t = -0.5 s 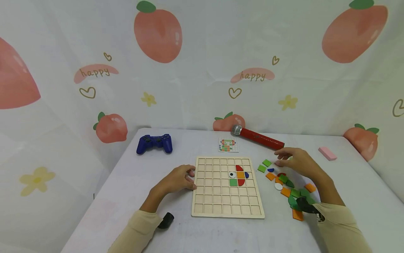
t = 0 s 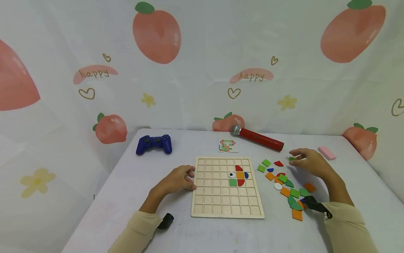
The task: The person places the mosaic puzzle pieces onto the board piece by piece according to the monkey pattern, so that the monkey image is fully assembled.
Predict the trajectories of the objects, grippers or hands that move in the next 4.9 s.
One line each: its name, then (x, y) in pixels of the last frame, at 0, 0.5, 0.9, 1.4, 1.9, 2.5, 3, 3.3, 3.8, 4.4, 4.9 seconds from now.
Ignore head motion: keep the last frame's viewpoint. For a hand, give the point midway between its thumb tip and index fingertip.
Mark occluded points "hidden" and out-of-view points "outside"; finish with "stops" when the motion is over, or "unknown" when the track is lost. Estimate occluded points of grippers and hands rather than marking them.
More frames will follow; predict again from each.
light green square tile: (292, 159) (292, 162) (293, 163) (287, 163) (268, 162) (245, 166) (234, 167) (232, 167) stops
right hand: (289, 160) (290, 164) (292, 166) (286, 166) (267, 165) (243, 168) (232, 169) (229, 168) (229, 169) (237, 165) (256, 164)

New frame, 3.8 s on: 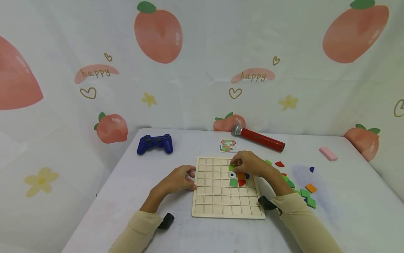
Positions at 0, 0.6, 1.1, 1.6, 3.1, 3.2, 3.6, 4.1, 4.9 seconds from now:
light green square tile: (268, 162) hidden hidden (267, 163) (262, 163) (260, 163) (246, 163) (232, 165) (225, 167)
right hand: (230, 169) (238, 165) (257, 164) (266, 164) (261, 165) (258, 165) (245, 164) (231, 166) (222, 169)

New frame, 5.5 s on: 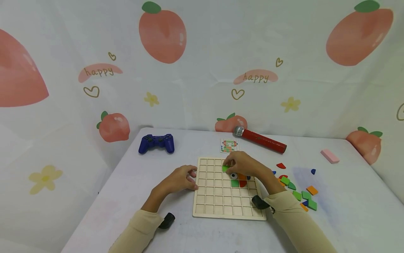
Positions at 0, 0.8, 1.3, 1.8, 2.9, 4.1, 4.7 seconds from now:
light green square tile: (262, 171) (262, 171) (262, 171) (264, 171) (255, 169) (225, 166) (220, 168)
right hand: (223, 171) (241, 165) (255, 171) (261, 173) (253, 170) (223, 168) (217, 169)

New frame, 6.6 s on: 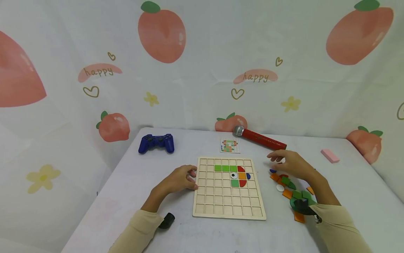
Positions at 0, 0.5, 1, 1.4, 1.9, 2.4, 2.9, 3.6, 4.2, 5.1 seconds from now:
red quarter-circle tile: (281, 166) (281, 166) (283, 167) (283, 168) (283, 168) (273, 166) (252, 165) (224, 166) (212, 166) (209, 168)
right hand: (268, 164) (276, 166) (283, 169) (283, 171) (283, 171) (271, 169) (250, 167) (222, 168) (210, 167) (207, 171)

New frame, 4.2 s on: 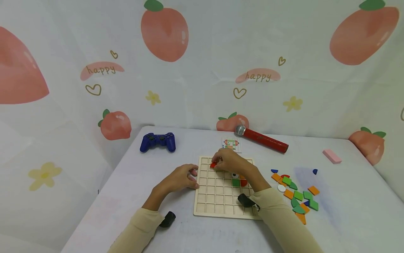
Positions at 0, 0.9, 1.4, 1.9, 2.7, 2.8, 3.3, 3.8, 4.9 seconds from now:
orange square tile: (276, 177) (276, 177) (276, 177) (276, 177) (276, 177) (275, 176) (277, 177) (273, 176) (228, 174)
right hand: (211, 167) (209, 170) (220, 168) (248, 169) (272, 177) (272, 178) (275, 179) (271, 179) (226, 176)

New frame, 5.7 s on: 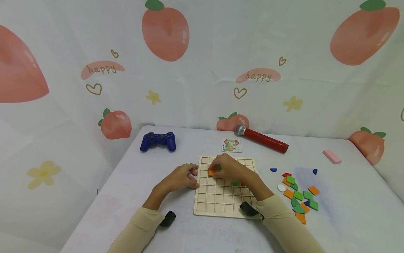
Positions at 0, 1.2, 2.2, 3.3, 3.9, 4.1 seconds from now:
right hand: (209, 175) (213, 174) (263, 168) (272, 175) (270, 175) (266, 174)

